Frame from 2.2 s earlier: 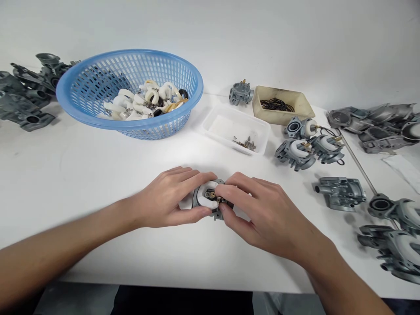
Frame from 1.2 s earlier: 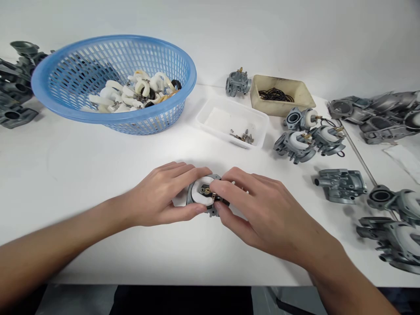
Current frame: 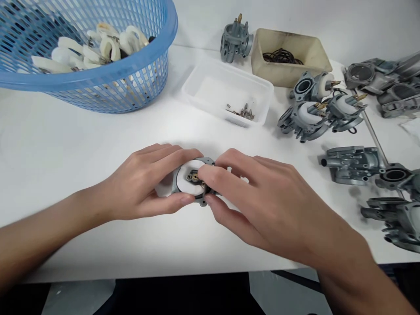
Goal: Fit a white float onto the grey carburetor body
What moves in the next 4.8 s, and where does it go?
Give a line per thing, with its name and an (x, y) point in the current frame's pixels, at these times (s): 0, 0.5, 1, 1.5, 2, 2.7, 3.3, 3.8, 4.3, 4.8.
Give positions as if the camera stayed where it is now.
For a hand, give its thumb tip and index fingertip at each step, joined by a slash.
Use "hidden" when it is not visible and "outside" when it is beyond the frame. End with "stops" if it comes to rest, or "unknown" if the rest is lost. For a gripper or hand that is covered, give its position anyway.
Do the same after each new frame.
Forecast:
right hand: (219, 189)/(203, 177) (217, 183)/(205, 182) (216, 181)/(204, 181) (215, 181)/(206, 180) (215, 184)/(204, 182) (213, 186)/(200, 182) (212, 187)/(203, 185) (213, 188)/(202, 184) (210, 188)/(204, 187) (210, 189)/(205, 188)

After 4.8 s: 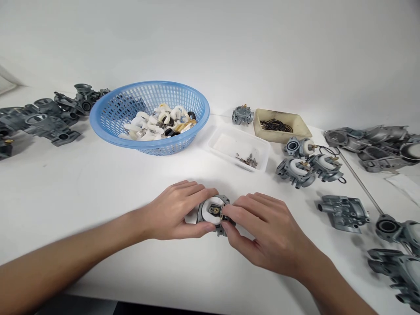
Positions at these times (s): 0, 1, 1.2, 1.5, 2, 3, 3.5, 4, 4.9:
right hand: (229, 219)/(225, 218) (228, 223)/(225, 223) (231, 225)/(226, 223) (234, 225)/(226, 224) (235, 229)/(228, 227) (234, 231)/(226, 223) (237, 226)/(226, 223) (236, 226)/(228, 225) (236, 259)/(214, 247)

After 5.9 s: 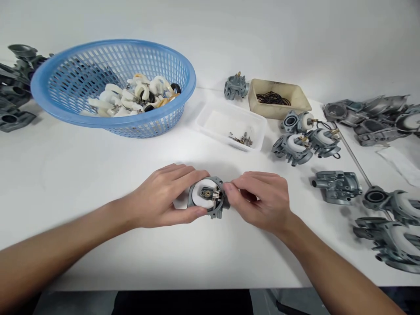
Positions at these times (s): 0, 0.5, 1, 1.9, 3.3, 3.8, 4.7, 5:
left hand: (204, 208)/(210, 180) (206, 210)/(212, 178) (209, 211)/(211, 180) (211, 214)/(210, 182) (210, 222)/(210, 182) (210, 220)/(211, 182) stops
right hand: (231, 183)/(238, 200) (226, 196)/(221, 189) (225, 197)/(219, 192) (226, 198)/(219, 194) (237, 140)/(237, 139) (238, 141)/(237, 140) (248, 135)/(252, 130) (248, 144)/(252, 137)

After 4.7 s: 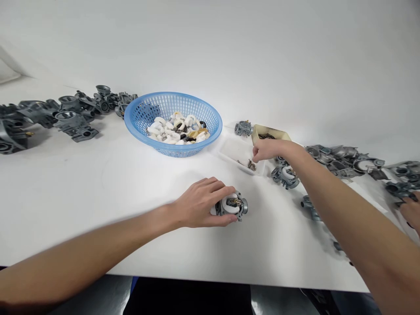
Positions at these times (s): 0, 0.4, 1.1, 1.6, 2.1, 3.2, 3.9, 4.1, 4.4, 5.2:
small metal hinge pin: hidden hidden hidden hidden (253, 159) (239, 189) (239, 188) (241, 187) (240, 185) (240, 198)
left hand: (235, 219)/(235, 193) (235, 218)/(234, 193) (235, 219)/(235, 193) (234, 218)/(234, 193) (234, 215)/(235, 194) (235, 213)/(237, 192) (235, 212)/(236, 191) (235, 211)/(236, 191) (234, 211)/(237, 191) (234, 220)/(237, 187)
right hand: (254, 162)/(256, 159) (254, 169)/(257, 164) (254, 169)/(257, 166) (254, 168)/(259, 163) (257, 160)/(259, 161) (241, 191)/(239, 187) (241, 187)/(238, 189) (242, 186)/(240, 188) (242, 184)/(239, 187) (241, 216)/(239, 195)

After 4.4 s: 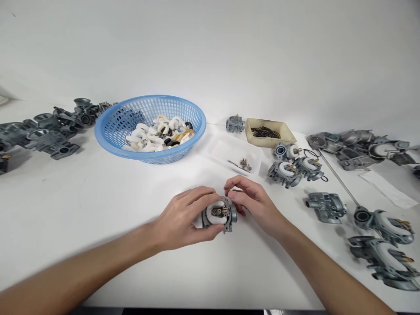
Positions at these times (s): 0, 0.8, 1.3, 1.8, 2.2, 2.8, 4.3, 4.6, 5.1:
small metal hinge pin: (226, 192) (228, 207) stops
left hand: (220, 224)/(222, 201) (222, 233)/(223, 195) (223, 233)/(220, 198) (221, 226)/(221, 203) stops
right hand: (227, 192)/(226, 194) (229, 229)/(227, 204) (230, 223)/(228, 206) (228, 221)/(227, 205) (228, 222)/(228, 206) (229, 220)/(227, 205) (230, 200)/(229, 205) (231, 205)/(227, 204) (232, 215)/(227, 207)

